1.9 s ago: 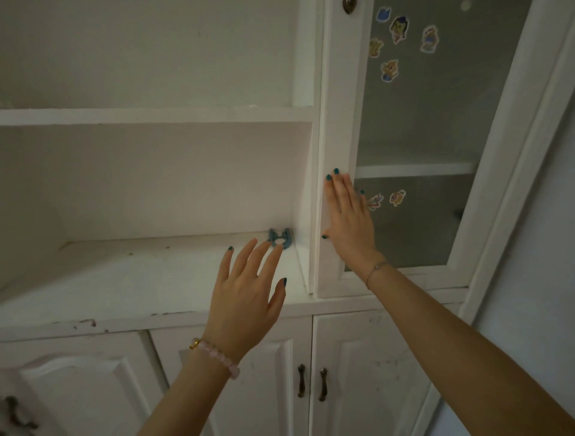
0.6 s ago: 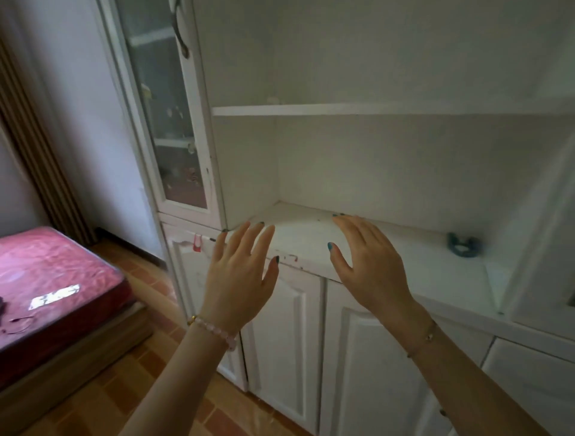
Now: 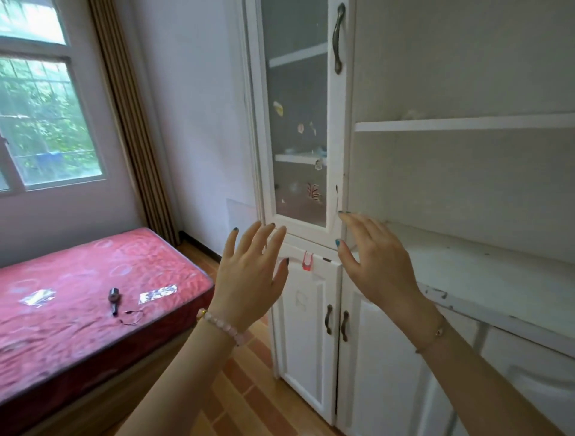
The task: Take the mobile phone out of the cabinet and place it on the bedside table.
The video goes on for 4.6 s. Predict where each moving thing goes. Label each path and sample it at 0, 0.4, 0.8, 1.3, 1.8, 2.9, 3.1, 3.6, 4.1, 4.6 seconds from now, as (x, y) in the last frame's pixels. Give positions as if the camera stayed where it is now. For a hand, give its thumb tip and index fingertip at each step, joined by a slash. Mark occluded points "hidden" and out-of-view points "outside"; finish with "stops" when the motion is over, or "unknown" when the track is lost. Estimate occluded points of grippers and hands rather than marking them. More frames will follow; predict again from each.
white-framed glass cabinet door: (301, 99) (301, 99) (301, 99) (301, 99) (299, 65) (229, 91) (220, 93) (204, 92) (214, 108) (214, 108)
left hand: (285, 258)/(279, 234) (271, 222)/(270, 204) (302, 164)/(304, 150) (322, 98)/(329, 75) (335, 59)/(349, 40) (182, 60)/(192, 44) (160, 64)/(172, 47) (133, 80)/(144, 57) (159, 127)/(163, 114) (233, 184)/(238, 174)
right hand: (342, 239)/(343, 217) (313, 204)/(316, 187) (330, 159)/(335, 149) (343, 109)/(345, 94) (342, 104)/(352, 92) (259, 140)/(264, 123) (246, 144)/(251, 127) (234, 148)/(238, 130) (234, 164)/(240, 147) (264, 188)/(271, 173)

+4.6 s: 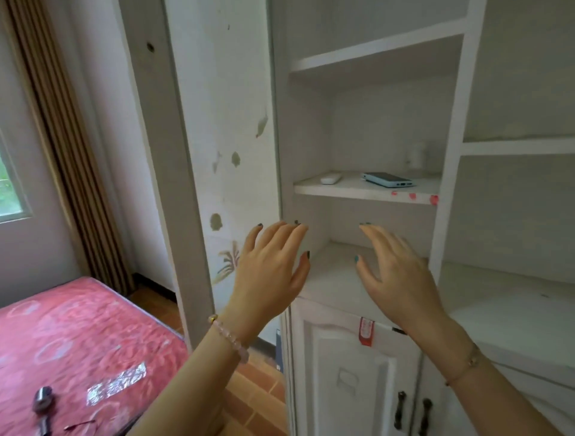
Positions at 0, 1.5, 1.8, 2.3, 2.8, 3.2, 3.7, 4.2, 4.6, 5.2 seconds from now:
mobile phone in light blue case: (387, 180) (379, 177) (374, 169) (364, 226) (337, 264) (318, 312) outside hidden hidden hidden
left hand: (303, 252)/(302, 231) (340, 219)/(339, 209) (341, 221)/(342, 212) (323, 221)/(346, 227) (298, 256)/(317, 260) (282, 311)/(296, 309) outside unknown
right hand: (360, 255)/(362, 226) (374, 182)/(394, 178) (369, 177)/(393, 153) (358, 244)/(384, 211) (333, 289)/(357, 252) (324, 343)/(334, 295) outside/(218, 424) unknown

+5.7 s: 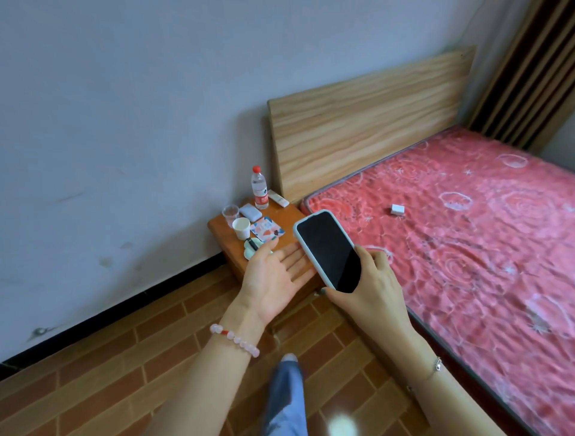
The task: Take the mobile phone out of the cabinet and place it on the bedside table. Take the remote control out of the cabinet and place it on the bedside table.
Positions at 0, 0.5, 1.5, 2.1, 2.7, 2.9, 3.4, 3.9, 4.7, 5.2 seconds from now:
mobile phone in light blue case: (329, 252) (292, 196) (290, 209) (290, 214) (297, 218) (297, 218) (297, 218) (297, 218) hidden hidden
left hand: (280, 237)/(303, 242) (266, 190)/(281, 197) (258, 193)/(252, 192) (269, 201)/(262, 201) (276, 163)/(269, 156) (284, 137)/(280, 133) (321, 124)/(324, 114) (449, 178)/(470, 163) unknown
right hand: (324, 289)/(349, 243) (293, 216)/(307, 195) (289, 217)/(301, 211) (293, 225)/(300, 215) (306, 155)/(308, 152) (313, 133)/(320, 125) (350, 120)/(368, 110) (493, 203)/(546, 204) unknown

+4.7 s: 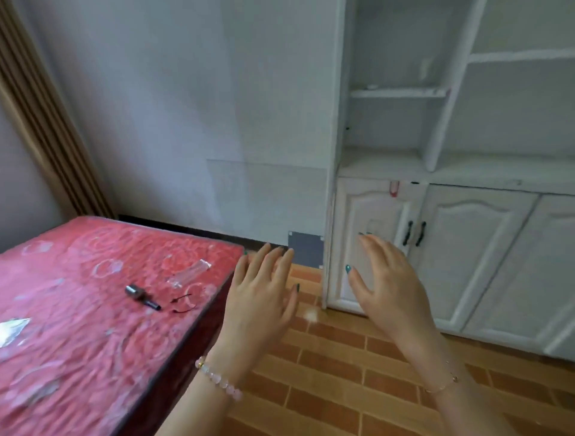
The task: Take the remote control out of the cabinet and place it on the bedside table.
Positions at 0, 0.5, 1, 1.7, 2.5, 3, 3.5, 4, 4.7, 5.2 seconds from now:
white remote control with display: (370, 87) (370, 87) (370, 87) (370, 87) (368, 84) (376, 83) (399, 91) (400, 124) (394, 161) (400, 167)
left hand: (293, 283)/(288, 255) (383, 212)/(379, 196) (399, 153)/(395, 143) (388, 125)/(381, 120) (375, 131)/(370, 124) (379, 129)/(374, 123) (385, 106)/(382, 101) (375, 114)/(385, 118) (374, 144)/(381, 148) (382, 155)/(388, 156)
right hand: (351, 267)/(361, 239) (435, 206)/(443, 189) (433, 146)/(441, 136) (406, 91)/(409, 78) (364, 88)/(368, 86) (378, 86)/(382, 86) (402, 96)/(408, 82) (406, 131)/(410, 116) (399, 169)/(399, 155) (410, 175)/(405, 160)

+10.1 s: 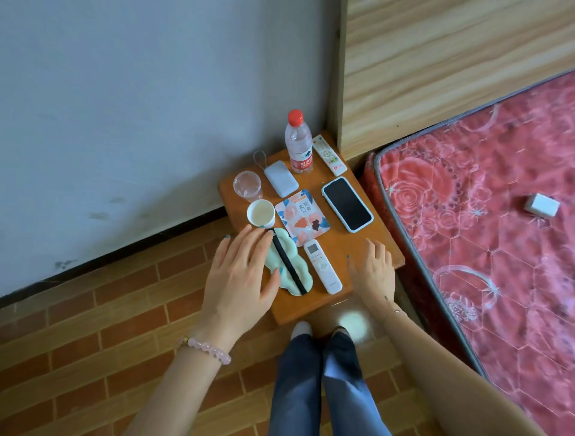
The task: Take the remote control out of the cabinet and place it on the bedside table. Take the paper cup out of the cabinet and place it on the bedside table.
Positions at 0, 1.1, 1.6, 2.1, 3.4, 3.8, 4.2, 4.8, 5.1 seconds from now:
left hand: (277, 270)/(265, 238) outside outside unknown
right hand: (351, 253)/(366, 237) outside unknown

